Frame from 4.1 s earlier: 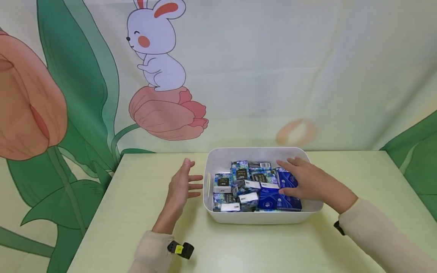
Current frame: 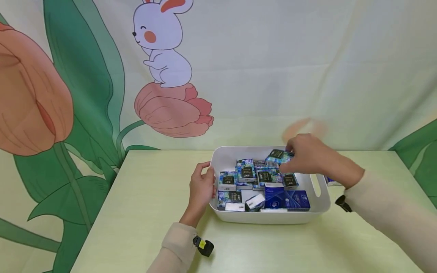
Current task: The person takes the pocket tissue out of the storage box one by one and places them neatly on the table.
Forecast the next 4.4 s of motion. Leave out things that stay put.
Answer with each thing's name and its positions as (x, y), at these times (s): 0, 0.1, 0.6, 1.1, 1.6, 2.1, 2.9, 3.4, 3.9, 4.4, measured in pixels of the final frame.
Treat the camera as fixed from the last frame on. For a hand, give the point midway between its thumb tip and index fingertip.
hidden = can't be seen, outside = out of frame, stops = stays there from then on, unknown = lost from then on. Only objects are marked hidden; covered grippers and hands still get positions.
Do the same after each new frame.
floral tissue pack: (277, 158) (295, 150) (348, 155) (349, 170) stops
floral tissue pack: (269, 178) (269, 178) (269, 178) (269, 178) (269, 178) (269, 178) (265, 176) (265, 177) (306, 145) (363, 148)
right hand: (273, 160) (285, 153) (333, 157) (334, 169) (312, 148) (274, 144) (253, 173) (257, 173) (289, 146) (344, 146)

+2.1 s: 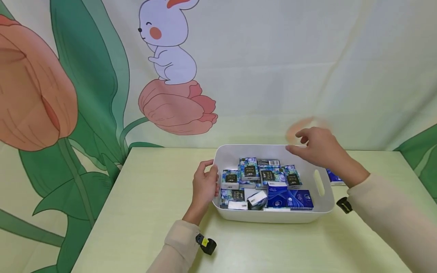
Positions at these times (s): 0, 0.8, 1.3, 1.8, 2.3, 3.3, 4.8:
floral tissue pack: (272, 177) (268, 175) (269, 176) (310, 144) (368, 148) (369, 169) (369, 169)
right hand: (278, 143) (256, 172) (260, 172) (293, 145) (348, 146) (343, 146) (271, 174)

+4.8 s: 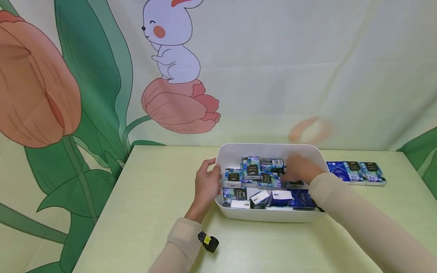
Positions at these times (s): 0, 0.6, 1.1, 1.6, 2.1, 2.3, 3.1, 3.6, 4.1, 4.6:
floral tissue pack: (292, 179) (297, 159) (366, 145) (400, 166) (390, 172) stops
blue tissue pack: (282, 197) (282, 197) (282, 197) (282, 197) (282, 197) (282, 197) (282, 197) (284, 199) (279, 187) (361, 155)
right hand: (273, 174) (286, 162) (350, 144) (382, 163) (373, 172) (368, 161) (278, 151) (263, 186) (275, 184) (344, 158)

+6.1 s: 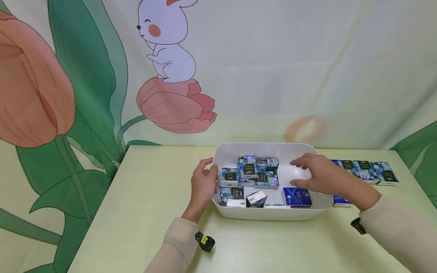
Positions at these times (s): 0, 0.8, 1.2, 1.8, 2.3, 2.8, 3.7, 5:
blue tissue pack: (297, 197) (293, 196) (312, 164) (370, 185) (358, 193) stops
floral tissue pack: (256, 199) (256, 199) (256, 199) (256, 199) (256, 199) (256, 199) (257, 198) (386, 198)
right hand: (278, 171) (275, 190) (293, 159) (350, 176) (339, 180) (305, 152) (246, 196) (367, 191)

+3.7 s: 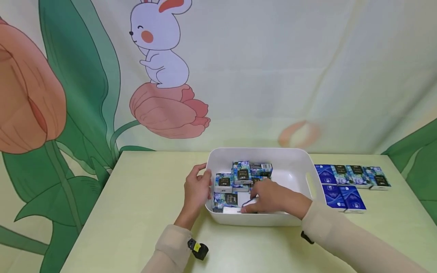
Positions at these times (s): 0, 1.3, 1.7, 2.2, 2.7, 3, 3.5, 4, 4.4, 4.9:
floral tissue pack: (251, 203) (378, 202) (371, 201) stops
floral tissue pack: (261, 185) (261, 185) (261, 185) (261, 185) (261, 185) (257, 185) (264, 180) (359, 156) (397, 188) (387, 199)
right hand: (240, 202) (361, 195) (353, 193) (306, 156) (249, 171) (251, 181) (261, 178) (340, 153) (378, 181) (366, 183)

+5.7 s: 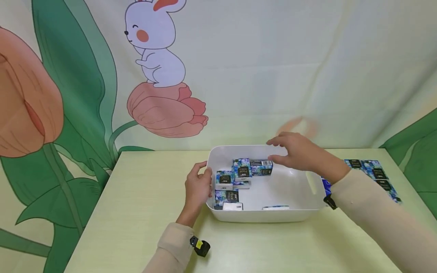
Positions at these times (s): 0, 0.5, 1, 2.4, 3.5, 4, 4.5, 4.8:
floral tissue pack: (261, 168) (256, 168) (258, 179) (353, 191) (342, 213) stops
right hand: (259, 150) (248, 169) (253, 174) (330, 183) (303, 157) (245, 148) (231, 171) (234, 170)

